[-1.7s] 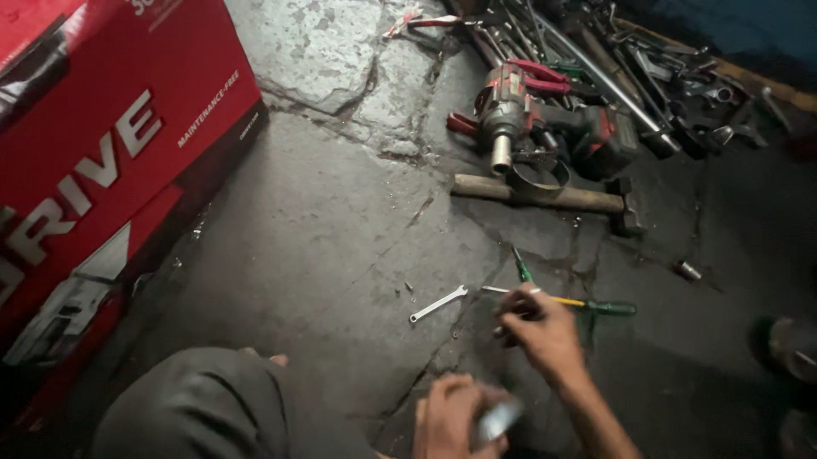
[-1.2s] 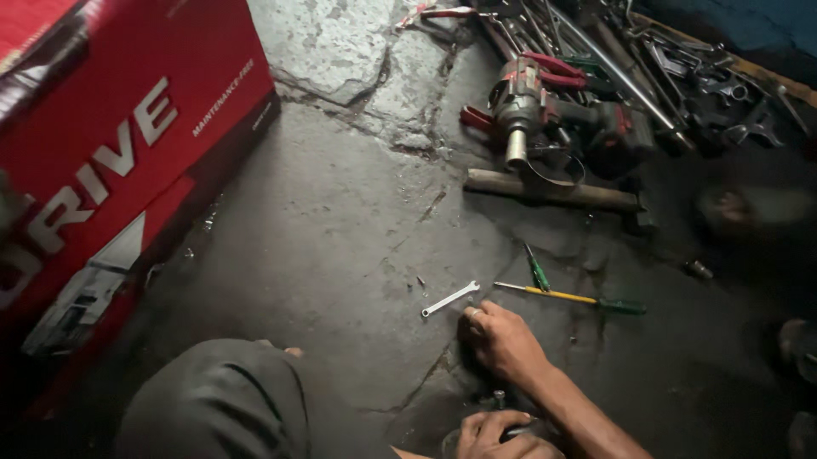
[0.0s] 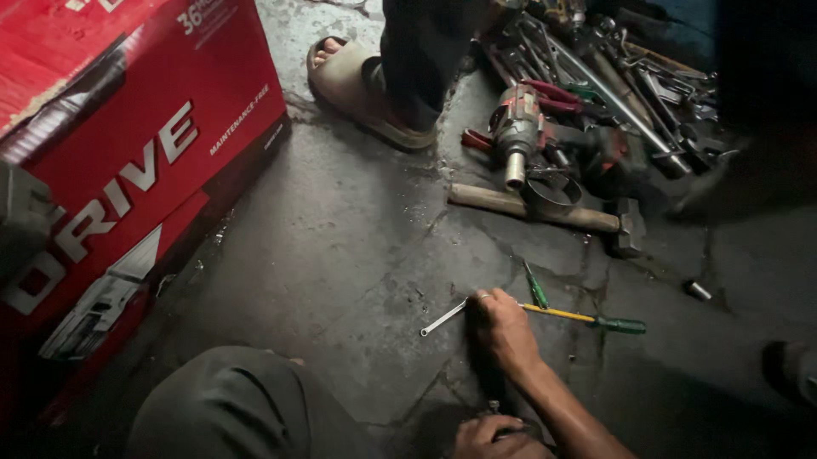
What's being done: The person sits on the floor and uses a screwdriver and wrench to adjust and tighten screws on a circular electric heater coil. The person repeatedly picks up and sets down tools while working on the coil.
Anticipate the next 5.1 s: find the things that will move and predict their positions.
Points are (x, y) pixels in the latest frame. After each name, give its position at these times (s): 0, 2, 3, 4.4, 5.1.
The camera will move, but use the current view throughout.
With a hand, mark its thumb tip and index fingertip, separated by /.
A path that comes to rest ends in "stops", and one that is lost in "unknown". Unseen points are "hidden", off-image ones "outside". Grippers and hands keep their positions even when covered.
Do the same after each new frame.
round metal coil with concentric rings: (500, 431) hidden (490, 409) (495, 392) (488, 379)
green-handled screwdriver with bare steel shaft: hidden hidden (567, 389) (549, 327) (535, 311)
left hand: (525, 448)/(528, 438) (490, 333)/(482, 312) (502, 384)/(487, 347) (488, 353)/(495, 337) (472, 343)/(475, 325)
right hand: (482, 311)/(478, 301) (605, 200)/(615, 182) (579, 400)/(581, 393) (539, 333)/(541, 311) (523, 319)/(526, 307)

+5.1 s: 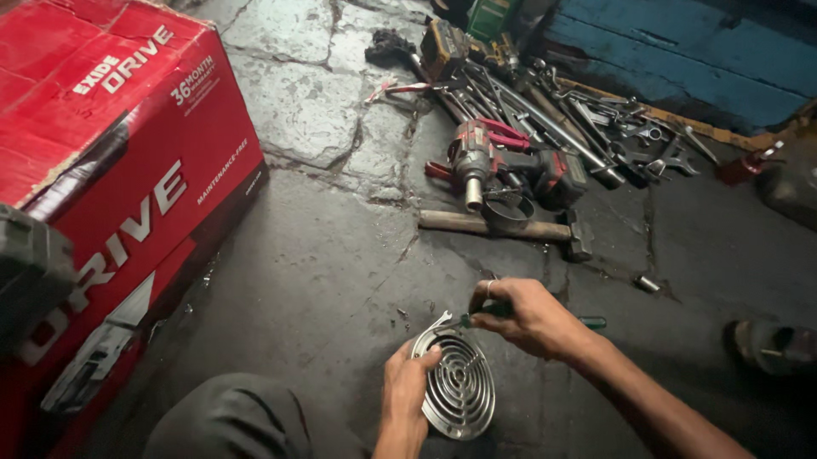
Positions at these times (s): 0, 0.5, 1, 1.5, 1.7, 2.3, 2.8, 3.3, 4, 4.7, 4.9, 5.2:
left hand: (438, 353)/(440, 337) (436, 352)/(439, 336) (438, 352)/(440, 335) (438, 352)/(439, 334) (438, 351)/(440, 335) (438, 353)/(439, 335) (439, 354)/(439, 337) (440, 353)/(440, 336) (441, 354)/(441, 336) (442, 353)/(443, 334) (440, 354)/(424, 332) (440, 352)/(425, 334)
right hand: (473, 321)/(476, 312) (468, 319)/(467, 300) (477, 309)/(480, 307) (486, 303)/(487, 310) (487, 302)/(488, 309) (475, 318)/(475, 304) (476, 312)/(473, 298) (484, 325)/(485, 313) (495, 315)/(497, 317) (495, 308)/(502, 316) (497, 307)/(499, 317) (496, 309)/(498, 322)

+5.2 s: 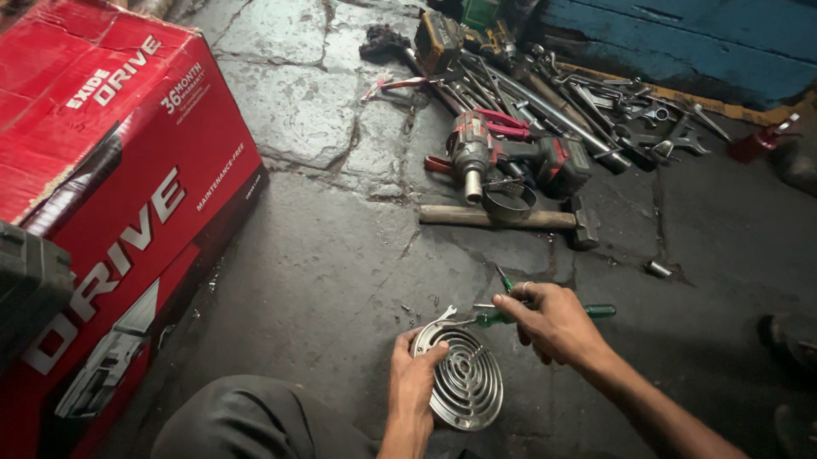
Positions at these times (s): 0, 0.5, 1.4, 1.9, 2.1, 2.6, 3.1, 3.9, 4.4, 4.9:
round metal coil with concentric rings: (462, 376) (461, 381) (467, 387) (466, 382) (466, 390) (477, 395) (478, 415) (467, 414) (460, 412) (457, 395)
small silver combination wrench: (439, 319) (439, 319) (439, 319) (439, 319) (439, 319) (439, 319) (427, 331) (446, 364) (478, 342) (554, 412)
green-handled screwdriver with bare steel shaft: (490, 317) (495, 322) (541, 329) stops
left hand: (445, 346)/(430, 328) (450, 352)/(440, 327) (465, 361)/(458, 337) (464, 365)/(455, 340) (462, 384)/(449, 353) (483, 413)/(473, 366) (493, 439)/(496, 431) (484, 424)/(481, 415) (470, 431)/(454, 377) (472, 418)/(447, 344)
right hand: (500, 300)/(503, 313) (509, 306)/(512, 319) (465, 333)/(471, 331) (474, 325)/(480, 322) (458, 305)/(461, 305) (457, 309)/(437, 299) (447, 322)/(433, 309) (456, 344)/(438, 328) (472, 336)/(462, 322) (521, 356)/(501, 359)

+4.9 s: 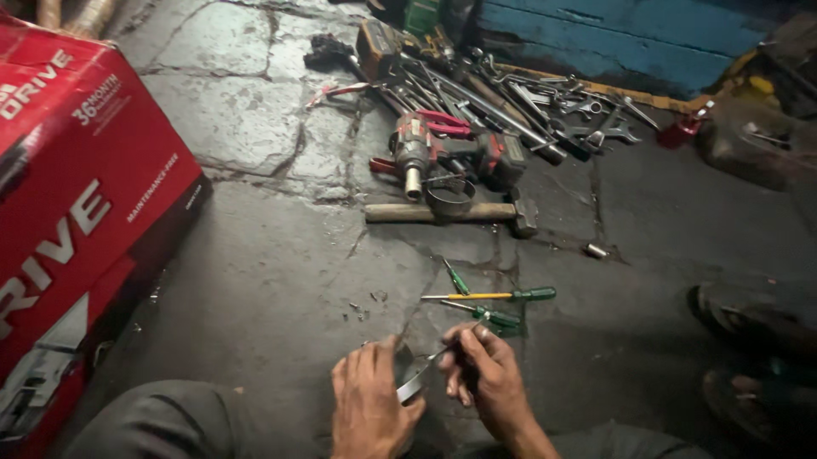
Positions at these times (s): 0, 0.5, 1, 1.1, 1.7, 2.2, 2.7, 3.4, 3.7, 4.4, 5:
round metal coil with concentric rings: (408, 380) (415, 379) (412, 382) (419, 382) (399, 366) (397, 376) (391, 384) stops
small silver combination wrench: (443, 352) (449, 345) (454, 349) (456, 345) (404, 309) (361, 297) (351, 303) (349, 306) stops
small green tester screwdriver: (456, 278) (456, 278) (456, 278) (456, 278) (456, 278) (468, 283) (393, 352) (396, 345) (392, 340) stops
left hand: (423, 401)/(397, 332) (427, 387)/(414, 347) (435, 390)/(430, 358) (436, 391)/(431, 358) (409, 357)/(387, 337) (389, 340)/(371, 342) (384, 348)/(361, 342) (384, 350)/(356, 342) (380, 351)/(360, 343) stops
right hand: (465, 338)/(449, 343) (464, 340)/(445, 351) (462, 339)/(452, 354) (465, 338)/(454, 352) (479, 303)/(463, 310) (461, 283)/(474, 272) (399, 355)/(400, 344) (392, 351)/(389, 335) (389, 336)/(395, 334) (389, 346)/(387, 325) (382, 340)/(391, 331)

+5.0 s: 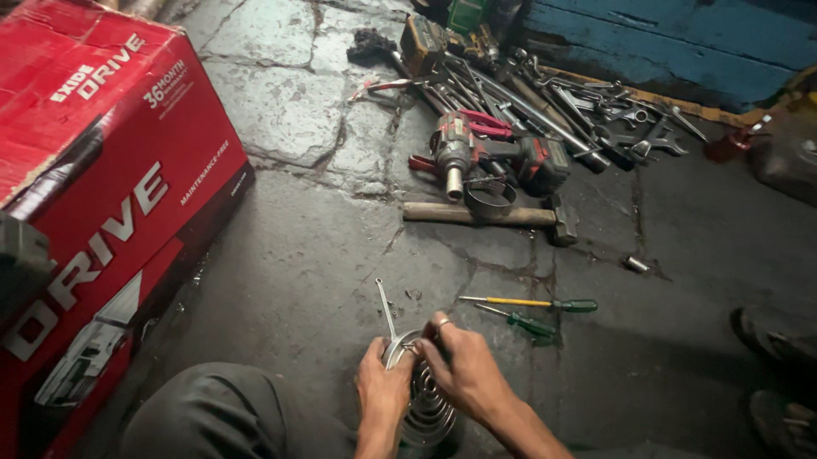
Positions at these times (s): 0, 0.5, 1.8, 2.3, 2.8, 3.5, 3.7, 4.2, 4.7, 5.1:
round metal coil with concentric rings: (424, 390) (423, 391) (472, 373) stops
small silver combination wrench: (386, 309) (384, 308) (426, 298) (425, 297) (432, 298) (461, 307) (464, 307) (449, 304) stops
small green tester screwdriver: (426, 344) (429, 345) (472, 315) (469, 315) (476, 315) (490, 314) (497, 315) (507, 315) stops
left hand: (412, 348)/(395, 346) (411, 348)/(393, 343) (457, 329)/(448, 334) (457, 328)/(447, 333) (463, 329)/(453, 334) (471, 331)/(459, 327) (445, 317)/(465, 328) (460, 330)/(469, 328) (459, 327)/(464, 324) (458, 326)/(461, 324)
right hand: (421, 343)/(430, 335) (417, 359)/(419, 339) (472, 330)/(461, 312) (459, 318)/(472, 316) (473, 328)/(467, 315) (478, 326)/(481, 318) (485, 330)/(487, 320) stops

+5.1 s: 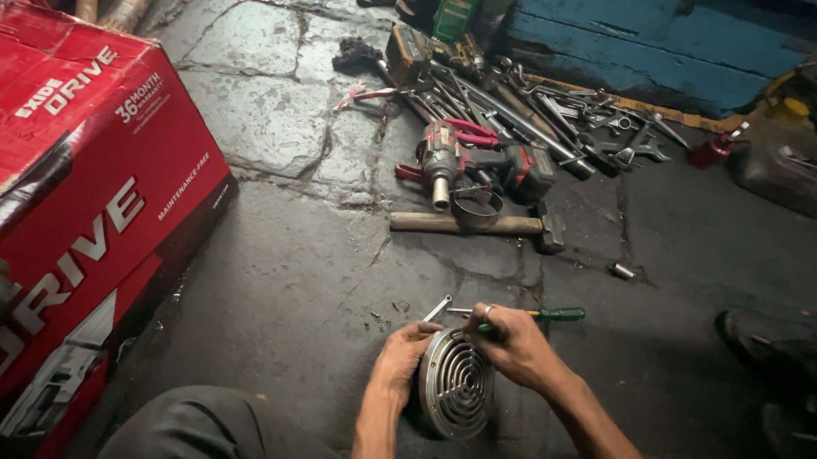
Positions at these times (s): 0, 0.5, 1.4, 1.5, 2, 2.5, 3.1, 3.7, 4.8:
left hand: (441, 334)/(444, 332) (436, 333)/(435, 329) (413, 329)/(413, 320) (444, 339)/(438, 328) (458, 351)/(439, 333) (459, 351)/(445, 333) (455, 352)/(442, 335) (454, 350)/(441, 336) (465, 369)/(436, 345)
right hand: (471, 339)/(473, 331) (468, 340)/(473, 335) (469, 336)/(472, 331) (469, 334)/(470, 330) (471, 336)/(472, 329) (479, 327)/(467, 317) (455, 334)/(462, 325) (453, 336)/(460, 326) (427, 296)/(428, 288)

